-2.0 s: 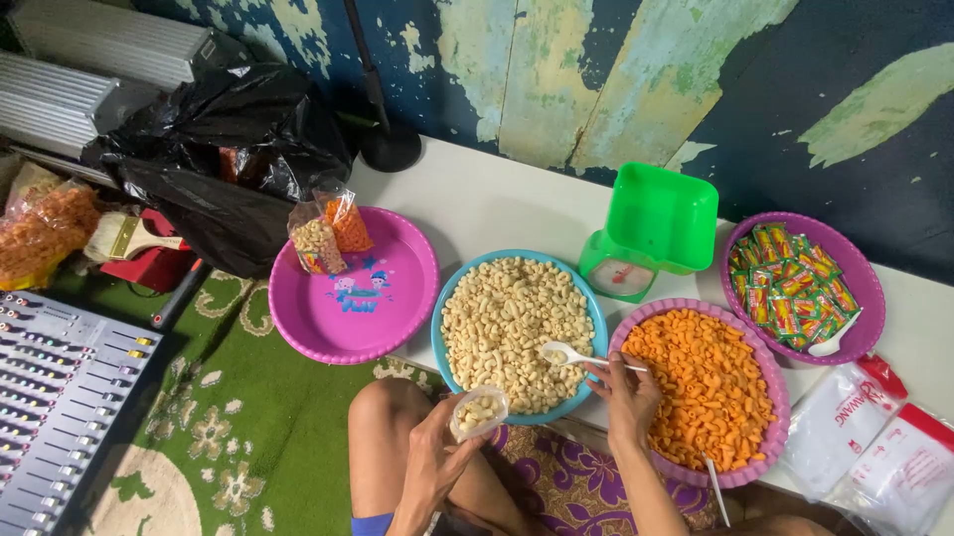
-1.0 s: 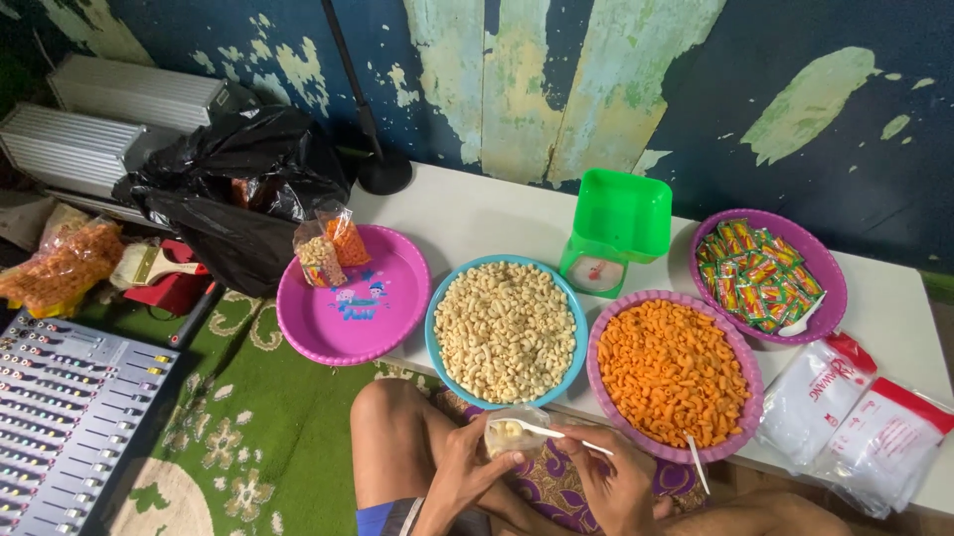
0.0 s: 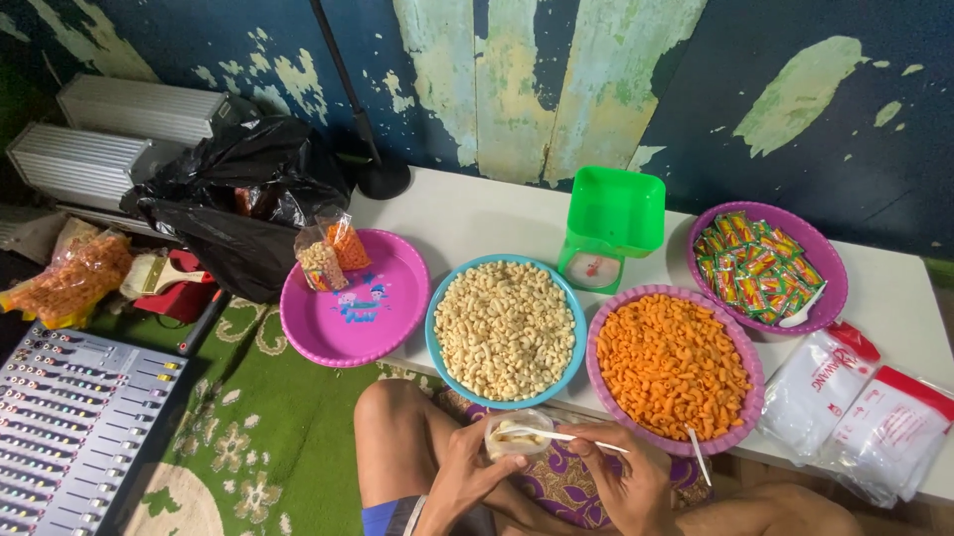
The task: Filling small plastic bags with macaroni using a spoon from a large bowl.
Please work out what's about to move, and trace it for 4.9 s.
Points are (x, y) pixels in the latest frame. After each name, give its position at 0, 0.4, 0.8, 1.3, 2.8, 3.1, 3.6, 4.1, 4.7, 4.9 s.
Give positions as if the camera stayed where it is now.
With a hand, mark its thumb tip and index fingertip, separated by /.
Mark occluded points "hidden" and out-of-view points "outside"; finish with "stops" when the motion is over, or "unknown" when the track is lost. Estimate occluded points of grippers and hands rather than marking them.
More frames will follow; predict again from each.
white plastic spoon: (559, 436) (613, 361) (568, 328) (568, 337) (550, 414) (548, 426) (607, 373) (541, 299) (528, 297) (526, 301)
small clear bag of pale macaroni: (517, 436) (472, 413) (440, 390) (440, 383) (501, 417) (502, 421) (470, 407) (435, 373) stops
left hand: (527, 455)/(524, 420) (484, 427)/(475, 398) (435, 393)/(446, 374) (453, 394)/(442, 367) (511, 438)/(498, 396) (514, 442)/(500, 399) (486, 426)/(469, 391) (452, 385)/(435, 360) stops
right hand: (582, 447)/(580, 431) (635, 365)/(642, 354) (581, 325)/(581, 322) (585, 330)/(587, 326) (560, 431)/(568, 413) (557, 441)/(560, 423) (630, 375)/(634, 366) (552, 299)/(555, 292) (542, 292)/(545, 288) (539, 294)/(543, 291)

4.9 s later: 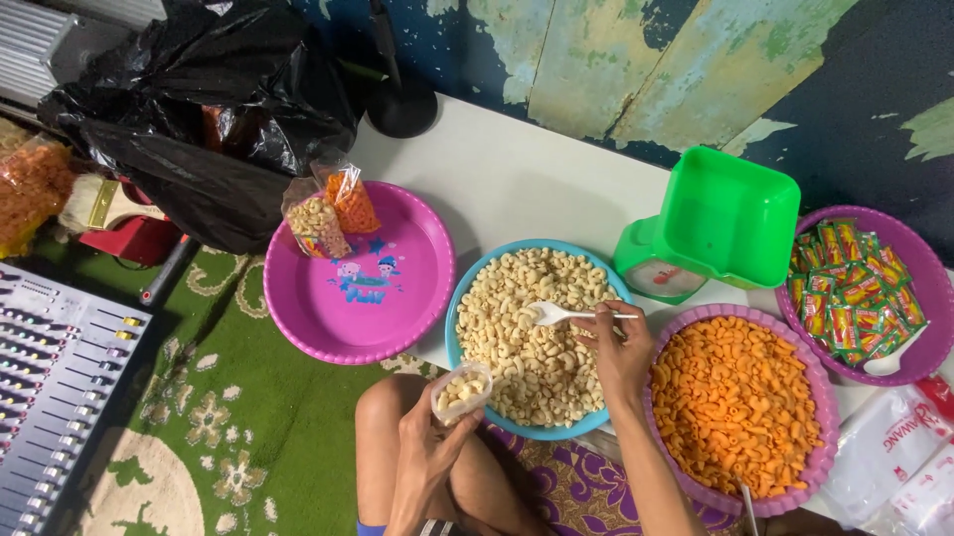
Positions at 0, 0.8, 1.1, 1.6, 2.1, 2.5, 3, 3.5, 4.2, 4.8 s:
white plastic spoon: (578, 314) (571, 324) (562, 324) (557, 322) (550, 322) (543, 321) (548, 327) (545, 321) (536, 319) (589, 339)
small clear bag of pale macaroni: (461, 393) (459, 396) (449, 389) (449, 392) (451, 393) (449, 392) (449, 394) (441, 386) (457, 377) (459, 384)
left hand: (482, 412)/(459, 372) (478, 418)/(457, 378) (469, 410)/(447, 370) (468, 414)/(448, 374) (471, 414)/(450, 374) (469, 412)/(448, 375) (468, 415)/(449, 376) (463, 407)/(443, 367) (476, 397)/(456, 361) (479, 404)/(456, 366)
right hand: (597, 310)/(601, 304) (590, 319)/(591, 315) (572, 324)/(576, 314) (567, 323)/(572, 314) (565, 316)/(567, 309) (554, 313)/(557, 306) (566, 316)/(569, 309) (559, 314)/(564, 308) (548, 305)/(553, 299) (603, 327)/(609, 325)

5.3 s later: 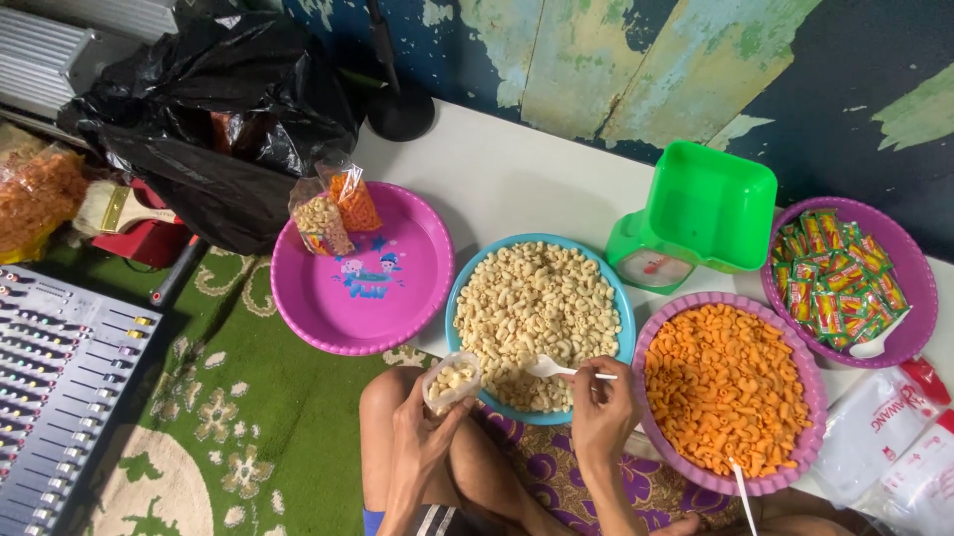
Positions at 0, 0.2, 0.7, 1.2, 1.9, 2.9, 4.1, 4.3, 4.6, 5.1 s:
white plastic spoon: (568, 371) (568, 360) (571, 355) (567, 362) (554, 356) (636, 508) (608, 359) (599, 355) (592, 353) (589, 356)
small clear bag of pale macaroni: (450, 383) (446, 386) (453, 392) (457, 393) (474, 389) (558, 500) (460, 400) stops
left hand: (473, 401)/(449, 364) (467, 404)/(446, 365) (475, 410)/(455, 371) (477, 413)/(457, 376) (491, 410)/(473, 371) outside/(571, 466) (481, 422)/(462, 379) (482, 418)/(464, 377) (485, 419)/(467, 377) (483, 423)/(467, 385)
right hand: (586, 370)/(587, 366) (577, 359)/(582, 352) (588, 354)/(597, 350) (582, 362)/(588, 355) (574, 350)/(581, 344) (662, 526)/(679, 513) (626, 360)/(627, 355) (613, 354)/(619, 350) (612, 352)/(616, 349) (605, 351)/(608, 348)

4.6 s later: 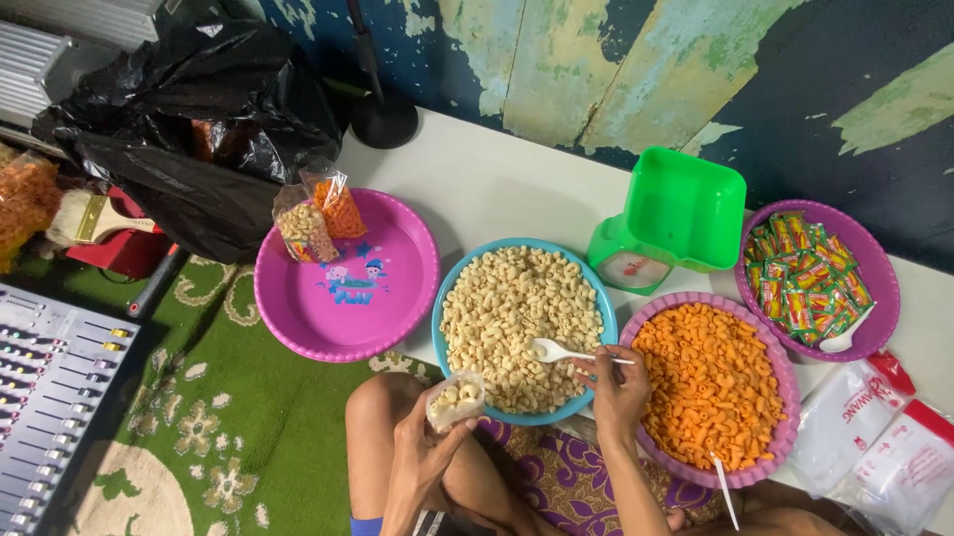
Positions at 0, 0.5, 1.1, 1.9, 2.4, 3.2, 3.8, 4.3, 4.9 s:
white plastic spoon: (578, 354) (576, 358) (568, 351) (623, 440) outside outside outside outside outside
small clear bag of pale macaroni: (455, 400) (453, 405) (455, 408) (539, 446) (566, 509) outside outside outside outside
left hand: (475, 422)/(456, 381) (473, 427)/(456, 390) (477, 431)/(458, 388) (554, 474)/(535, 425) outside/(571, 479) outside outside outside outside/(566, 523)
right hand: (598, 353)/(601, 350) (591, 352)/(594, 349) (586, 347)/(590, 343) (646, 443)/(646, 433) outside outside outside outside outside

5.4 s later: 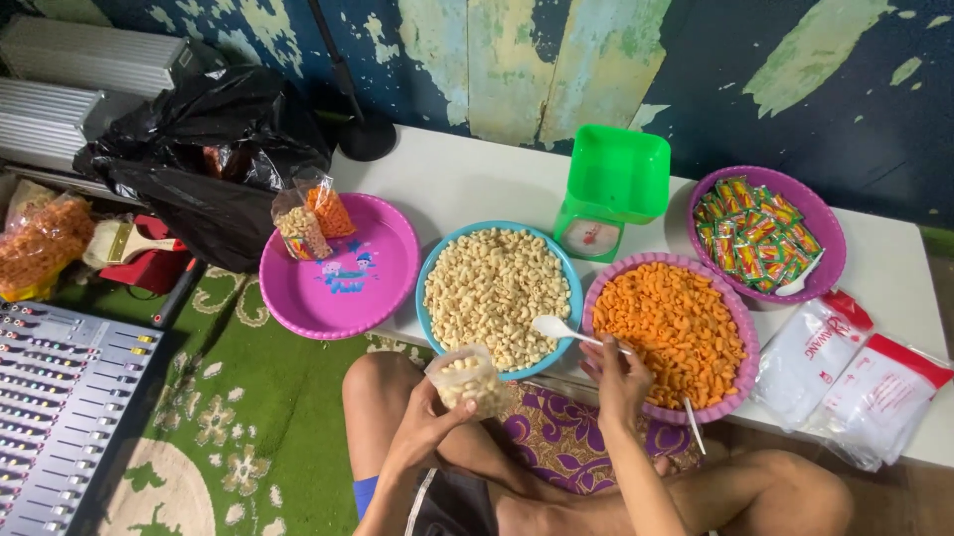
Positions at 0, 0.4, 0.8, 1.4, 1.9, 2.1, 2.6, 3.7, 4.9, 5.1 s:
small clear bag of pale macaroni: (468, 384) (465, 373) (470, 374) (512, 389) (558, 424) (559, 418) (560, 432) (549, 434) stops
left hand: (476, 405)/(470, 361) (478, 391)/(470, 354) (481, 391)/(476, 355) (528, 411)/(521, 366) (567, 443)/(564, 393) (570, 456)/(553, 393) (539, 417)/(543, 426) (522, 431)/(528, 410) (517, 431)/(519, 419) (528, 434)/(531, 429)
right hand: (604, 343)/(601, 336) (595, 348)/(596, 345) (587, 352)/(593, 346) (601, 409)/(589, 404) (585, 422)/(582, 425) (584, 423)/(580, 422) (577, 429)/(575, 428) (579, 443)/(576, 431) (571, 442)/(568, 439) (578, 444)/(569, 429)

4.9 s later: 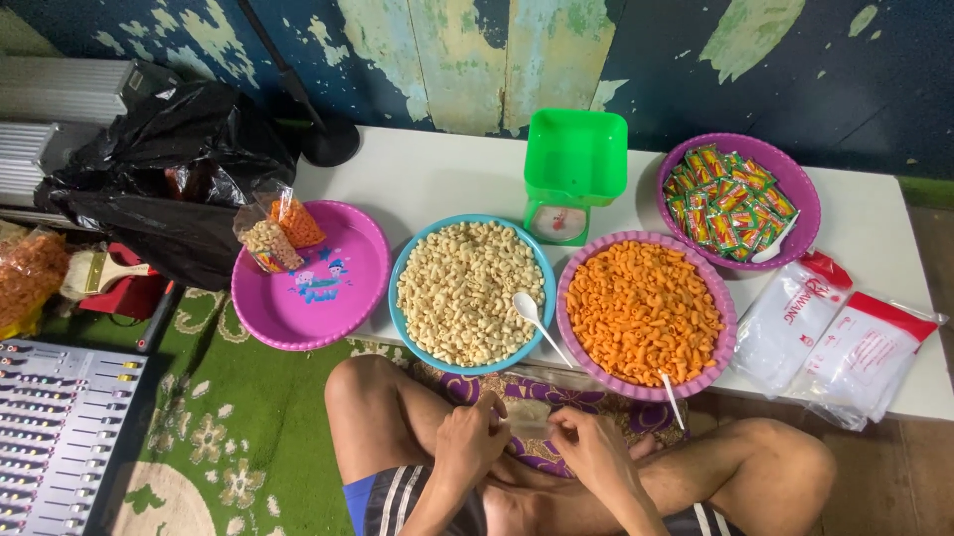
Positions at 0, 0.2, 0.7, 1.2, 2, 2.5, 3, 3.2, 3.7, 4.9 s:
small clear bag of pale macaroni: (528, 427) (531, 429) (529, 432) (530, 429) (540, 430) (544, 433) (545, 433) (543, 430) (536, 430) (555, 412)
left hand: (498, 426)/(499, 413) (506, 428)/(510, 422) (507, 418)/(512, 419) (506, 422)/(511, 419) (523, 428)/(526, 406) (520, 423)/(519, 418) (511, 428)/(503, 436) (497, 438)/(499, 448) (508, 428)/(497, 430) (536, 457)/(521, 358)
right hand: (552, 431)/(549, 428) (558, 433)/(550, 419) (553, 431)/(548, 433) (553, 430)/(548, 413) (572, 429)/(562, 411) (576, 439)/(573, 431) (578, 438)/(567, 429) (574, 443)/(572, 437) (566, 436)/(560, 423) (546, 452)/(544, 388)

